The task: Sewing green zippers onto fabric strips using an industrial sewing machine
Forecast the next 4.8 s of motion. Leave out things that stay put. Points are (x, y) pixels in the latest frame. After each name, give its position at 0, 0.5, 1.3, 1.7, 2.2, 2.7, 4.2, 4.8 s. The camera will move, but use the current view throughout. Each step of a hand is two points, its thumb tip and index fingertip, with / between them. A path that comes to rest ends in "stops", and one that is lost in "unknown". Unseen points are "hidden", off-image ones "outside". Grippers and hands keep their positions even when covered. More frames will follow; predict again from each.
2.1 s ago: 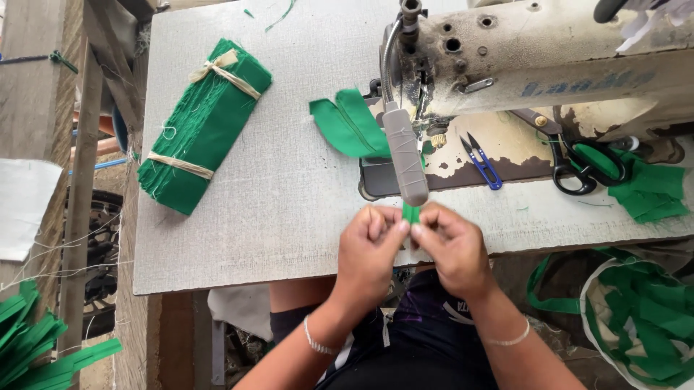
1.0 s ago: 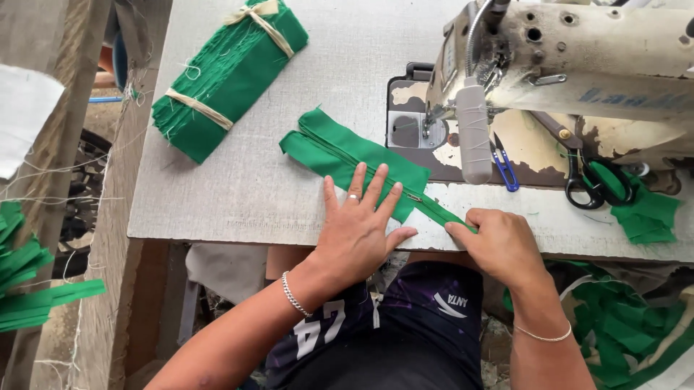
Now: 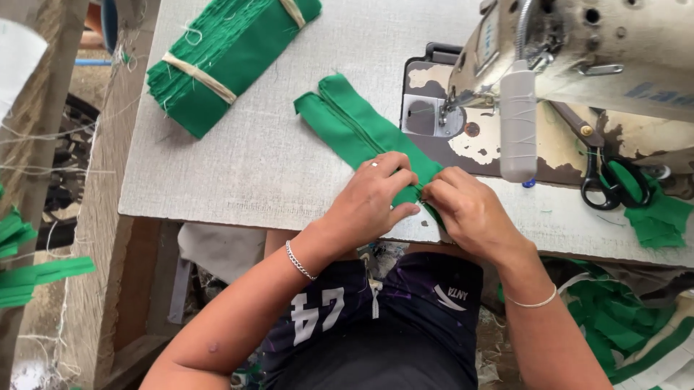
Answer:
green zipper with fabric strips: (371, 145) (374, 144) (369, 98) (369, 66) (368, 65) (369, 66) (376, 98) (376, 98)
left hand: (413, 210)/(412, 185) (416, 209)/(413, 189) (382, 157)/(382, 149) (377, 121)/(376, 118) (381, 126)/(375, 120) (381, 127)/(374, 121) (390, 201)/(391, 212) (392, 200)/(391, 207)
right hand: (429, 196)/(431, 201) (437, 198)/(428, 191) (391, 166)/(393, 161) (387, 128)/(383, 125) (386, 172)/(388, 174) (383, 179)/(386, 181) (404, 201)/(400, 211) (405, 197)/(400, 211)

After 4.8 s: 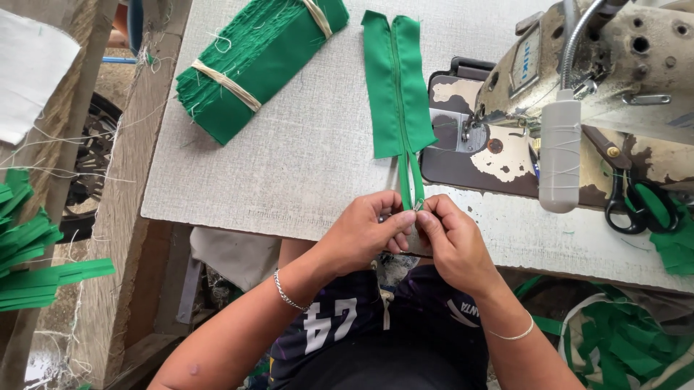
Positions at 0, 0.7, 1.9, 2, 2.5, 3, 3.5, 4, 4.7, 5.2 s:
green zipper with fabric strips: (400, 110) (399, 115) (390, 120) (390, 118) (394, 121) (394, 125) (384, 122) (390, 129) (381, 142) (379, 160)
left hand: (412, 214)/(410, 221) (412, 215)/(404, 218) (417, 217)/(410, 222) (418, 216)/(411, 222) (415, 211)/(409, 216) (419, 211)/(410, 215) (414, 208)/(410, 210) (415, 207)/(409, 213) (392, 243)/(384, 227) (375, 264)/(377, 256)
right hand: (424, 211)/(418, 225) (417, 215)/(422, 227) (426, 218)/(429, 235) (422, 221)/(426, 238) (429, 220)/(431, 231) (439, 222)/(443, 232) (416, 214)/(423, 234) (427, 214)/(433, 230) (411, 242)/(412, 217) (373, 257)/(372, 258)

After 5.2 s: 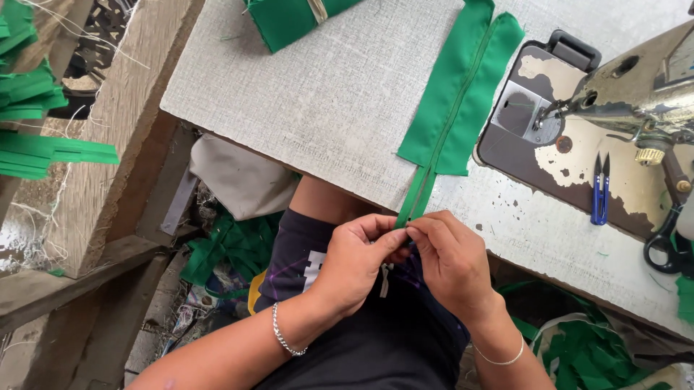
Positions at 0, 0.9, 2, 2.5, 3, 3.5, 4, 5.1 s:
green zipper with fabric strips: (450, 119) (449, 113) (442, 123) (442, 118) (443, 128) (444, 124) (465, 131) (438, 119)
left hand: (406, 232)/(408, 225) (404, 228)/(408, 236) (395, 231)/(399, 235) (401, 225)/(405, 236) (408, 243)/(408, 254) (407, 240)/(409, 239) (406, 246)/(406, 256) (413, 290)/(410, 280)
right hand: (410, 225)/(407, 225) (408, 228)/(407, 224) (409, 233)/(401, 224) (409, 233)/(414, 225) (432, 192)/(436, 200) (431, 191)/(432, 195) (460, 155)/(461, 168) (466, 160)/(462, 143)

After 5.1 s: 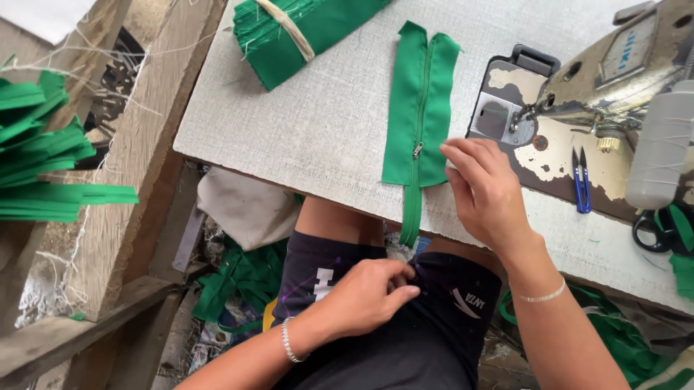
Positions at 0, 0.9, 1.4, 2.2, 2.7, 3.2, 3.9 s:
green zipper with fabric strips: (420, 132) (367, 153) (380, 161) (455, 167) (427, 154) (427, 113) (407, 99)
small green fabric tab: hidden hidden hidden outside (565, 208) (531, 157) (502, 169)
left hand: (418, 290)/(415, 282) (374, 189)/(382, 154) (436, 223)/(453, 198) (499, 224)/(511, 197) (518, 204)/(497, 195) (528, 166)/(524, 155) (497, 173)/(512, 155)
right hand: (449, 165)/(443, 150) (483, 246)/(497, 209) (666, 261)/(661, 258) outside (566, 227)/(589, 189) (526, 165)/(518, 172) (519, 186)/(527, 162)

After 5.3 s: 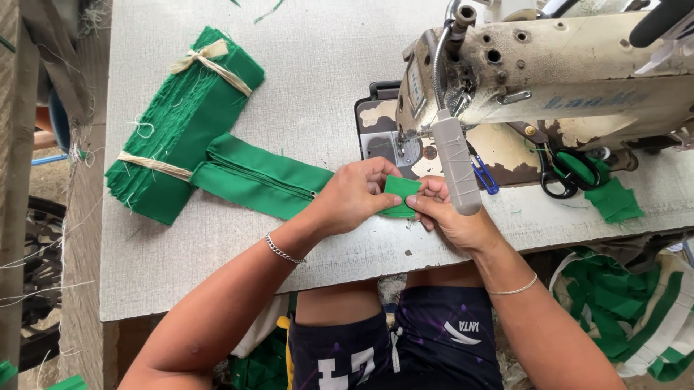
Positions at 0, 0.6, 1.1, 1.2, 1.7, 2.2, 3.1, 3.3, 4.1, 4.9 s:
green zipper with fabric strips: (291, 187) (286, 192) (291, 195) (291, 194) (289, 206) (289, 206) (290, 204) (288, 202) (293, 195) (292, 194)
left hand: (397, 202)/(403, 181) (393, 200)/(398, 186) (396, 195)/(401, 190) (397, 196)/(402, 190) (392, 206)/(404, 191) (392, 196)/(401, 188) (398, 195)/(401, 184) (395, 197)/(399, 185) (394, 188)/(388, 191) (395, 185)/(378, 189)
right hand: (409, 200)/(407, 199) (412, 195)/(404, 195) (408, 199)/(406, 186) (411, 196)/(408, 188) (411, 201)/(410, 194) (413, 199)/(412, 193) (417, 192)/(413, 183) (411, 199)/(407, 187) (410, 187)/(411, 186) (417, 186)/(402, 175)

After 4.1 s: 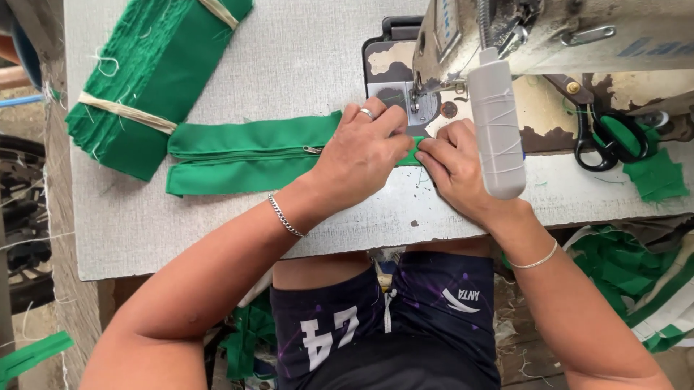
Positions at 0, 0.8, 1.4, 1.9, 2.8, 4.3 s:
left hand: (404, 149)/(396, 153) (405, 146)/(385, 150) (395, 151)/(390, 143) (391, 149)/(392, 152) (382, 140)/(385, 153) (393, 158)/(394, 140)
right hand: (422, 149)/(423, 148) (430, 148)/(414, 134) (414, 148)/(413, 139) (418, 132)/(412, 136) (426, 133)/(413, 134) (430, 139)/(410, 132)

